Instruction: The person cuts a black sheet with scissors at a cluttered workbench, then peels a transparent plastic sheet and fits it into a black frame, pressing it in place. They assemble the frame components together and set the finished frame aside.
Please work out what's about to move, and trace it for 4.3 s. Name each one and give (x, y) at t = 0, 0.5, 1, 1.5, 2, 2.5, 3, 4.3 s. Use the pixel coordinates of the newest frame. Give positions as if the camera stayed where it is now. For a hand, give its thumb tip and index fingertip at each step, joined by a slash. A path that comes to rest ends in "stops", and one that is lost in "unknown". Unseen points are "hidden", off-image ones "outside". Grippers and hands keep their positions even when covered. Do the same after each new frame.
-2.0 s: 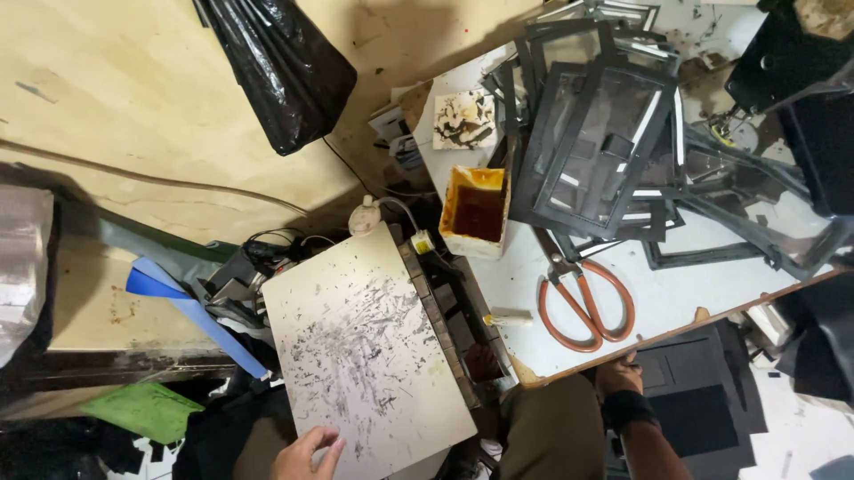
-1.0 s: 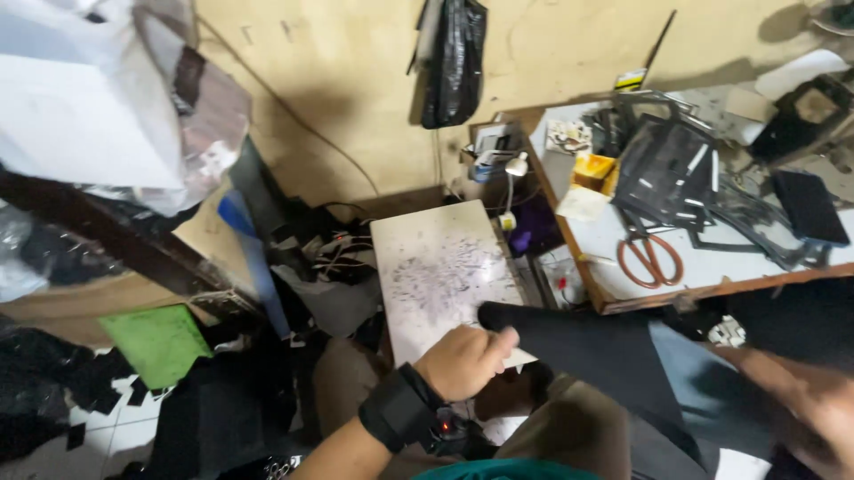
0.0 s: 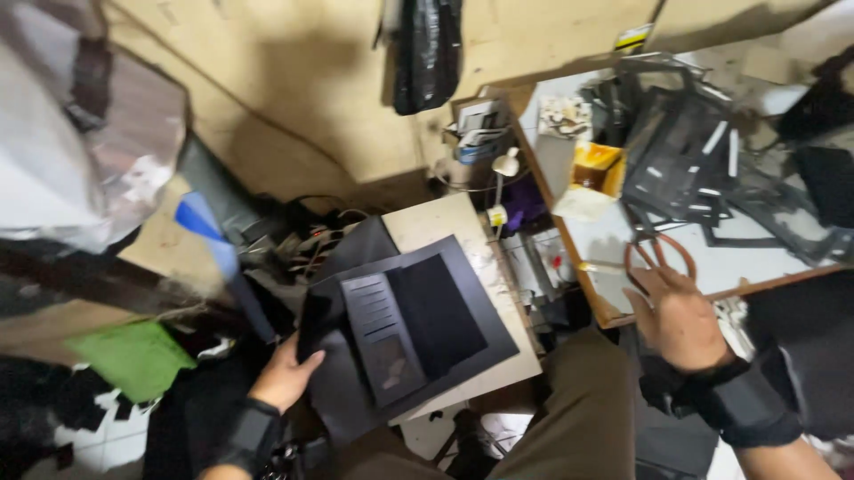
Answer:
red-handled scissors: (650, 243) (659, 251) (606, 333) (513, 381) (509, 380) (499, 379) (506, 329) (450, 278)
left hand: (326, 350)/(321, 322) (337, 340)/(299, 311) (455, 371)/(452, 351) (450, 357)/(446, 361) (449, 355)/(444, 362) (450, 357)/(446, 362) (407, 331)/(407, 330) (413, 260)/(418, 268)
right hand: (629, 296)/(630, 271) (674, 272)/(672, 254) (631, 371)/(625, 324) (531, 405)/(520, 372) (538, 406)/(514, 370) (521, 405)/(506, 372) (524, 360)/(518, 324) (465, 307)/(457, 275)

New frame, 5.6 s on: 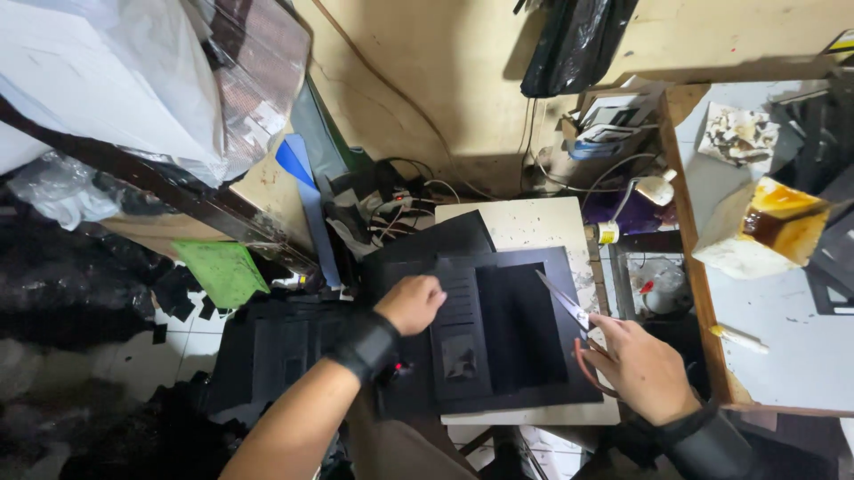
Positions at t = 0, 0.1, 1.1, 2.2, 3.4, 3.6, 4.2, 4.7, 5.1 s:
red-handled scissors: (584, 324) (562, 324) (691, 346) (796, 328) (802, 345) stops
small white glue brush: (739, 339) (739, 339) (739, 339) (739, 339) (809, 324) (810, 323) outside outside (848, 249)
left hand: (444, 295)/(434, 303) (429, 316)/(418, 314) (389, 326)/(370, 308) (372, 326)/(372, 304) (467, 288)/(482, 279) (469, 286)/(472, 272) (513, 317)/(525, 298) (526, 359)/(545, 344) (526, 356)/(537, 349)
right hand: (584, 351)/(591, 321) (561, 349)/(569, 319) (694, 377)/(699, 332) (790, 356)/(795, 327) (804, 345)/(815, 324) (804, 341)/(817, 328) outside outside (846, 292)/(835, 234)

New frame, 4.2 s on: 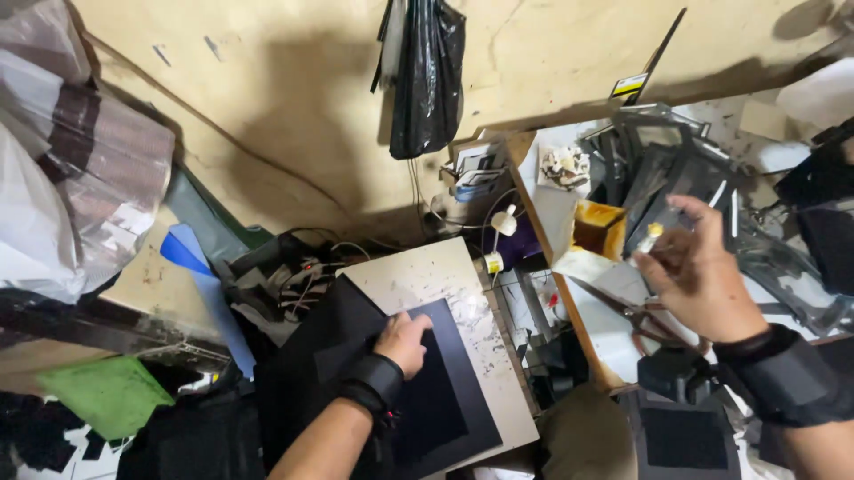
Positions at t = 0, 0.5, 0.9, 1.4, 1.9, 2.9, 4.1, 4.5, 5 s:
small white glue brush: (649, 240) (636, 225) (627, 230) (616, 236) (600, 217) (592, 226) (439, 305) (434, 303) (439, 315)
left hand: (422, 349)/(429, 328) (441, 386)/(455, 366) (441, 383)/(449, 373) (448, 388)/(455, 367) (449, 387)/(457, 367) (442, 374)/(448, 375) (429, 379)/(424, 353) stops
right hand: (637, 261)/(667, 205) (641, 247)/(625, 209) (642, 262)/(624, 219) (626, 242)/(609, 232) (605, 219)/(589, 214) (600, 218)/(590, 218) (441, 302)/(437, 301) (436, 302)/(436, 300) (446, 315)/(441, 311)

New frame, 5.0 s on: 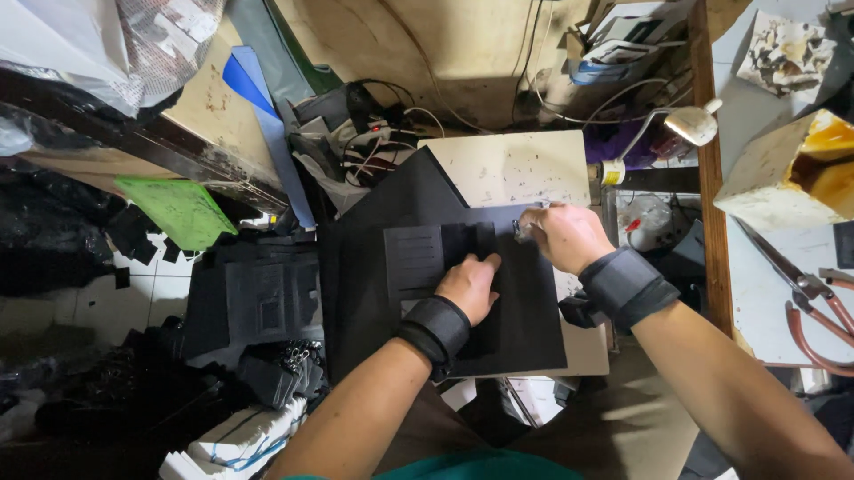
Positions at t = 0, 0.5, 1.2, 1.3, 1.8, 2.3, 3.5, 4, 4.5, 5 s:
small white glue brush: (523, 229) (526, 277) (527, 341) (528, 343) (599, 327) (622, 312) (754, 300) (749, 289) stops
left hand: (496, 296)/(496, 269) (494, 298)/(493, 274) (493, 299)/(490, 277) (493, 299)/(489, 277) (463, 277)/(470, 241) (509, 311)/(511, 239) (433, 282)/(409, 217) (408, 309)/(365, 244) (350, 264)/(307, 251) (340, 268)/(316, 239)
right hand: (533, 231)/(526, 225) (533, 280)/(532, 278) (542, 355)/(534, 350) (541, 358)/(534, 354) (605, 332)/(595, 322) (630, 321)/(620, 292) (763, 321)/(801, 270) (755, 332)/(802, 286) (588, 309)/(587, 268) (551, 276)/(563, 238)

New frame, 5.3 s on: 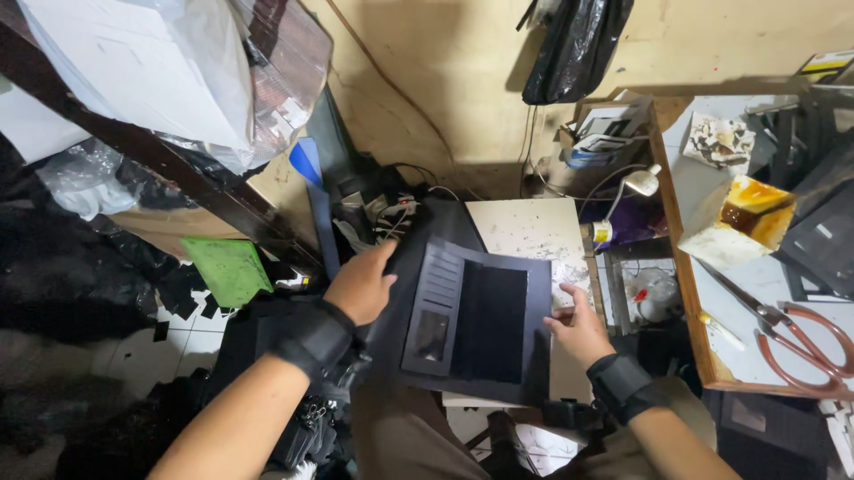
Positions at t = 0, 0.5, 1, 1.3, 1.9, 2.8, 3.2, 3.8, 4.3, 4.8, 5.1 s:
black leather sheets with card-slot panel: (460, 317) (466, 299) (475, 287) (499, 286) (507, 289) stops
clear plastic window with black frame: outside outside outside outside outside outside outside outside outside outside (682, 404)
left hand: (395, 275)/(394, 241) (421, 243)/(439, 209) (438, 213)/(456, 183) (485, 189)/(508, 171) (522, 334)/(536, 305) (533, 347)/(549, 323) (536, 350)/(543, 318) (522, 346)/(529, 315) (520, 344)/(527, 313) (573, 331)/(578, 298) (654, 364)/(650, 319)
right hand: (547, 320)/(562, 286) (562, 295)/(567, 248) (569, 305)/(577, 267) (586, 349)/(601, 304) (582, 388)/(596, 327) (763, 355)/(763, 365) outside (817, 288)/(802, 247) outside outside (768, 352)/(730, 277)

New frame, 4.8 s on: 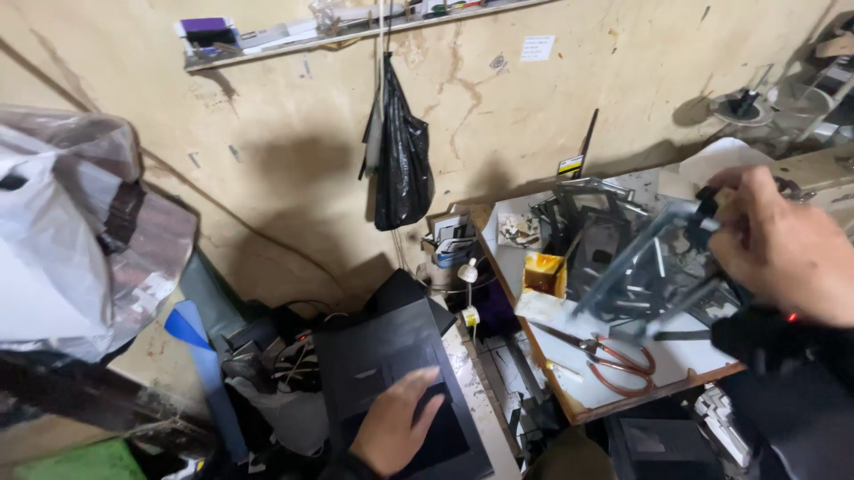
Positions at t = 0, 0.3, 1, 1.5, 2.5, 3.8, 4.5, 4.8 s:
clear plastic window with black frame: (640, 273) (508, 425) (420, 447) (419, 442) (417, 439) (382, 405) (371, 390) (373, 388)
left hand: (441, 401)/(441, 371) (468, 402)/(457, 370) (406, 417)/(409, 400) (416, 414)/(418, 402) (411, 413)/(413, 402) (411, 444)/(408, 440) (403, 432)/(406, 432) (403, 432)/(407, 433)
right hand: (718, 239)/(718, 183) (540, 363)/(498, 321) (436, 415)/(436, 354) (438, 409)/(441, 351) (430, 408)/(430, 355) (433, 412)/(439, 366) (434, 439)/(431, 383) (434, 439)/(425, 392)

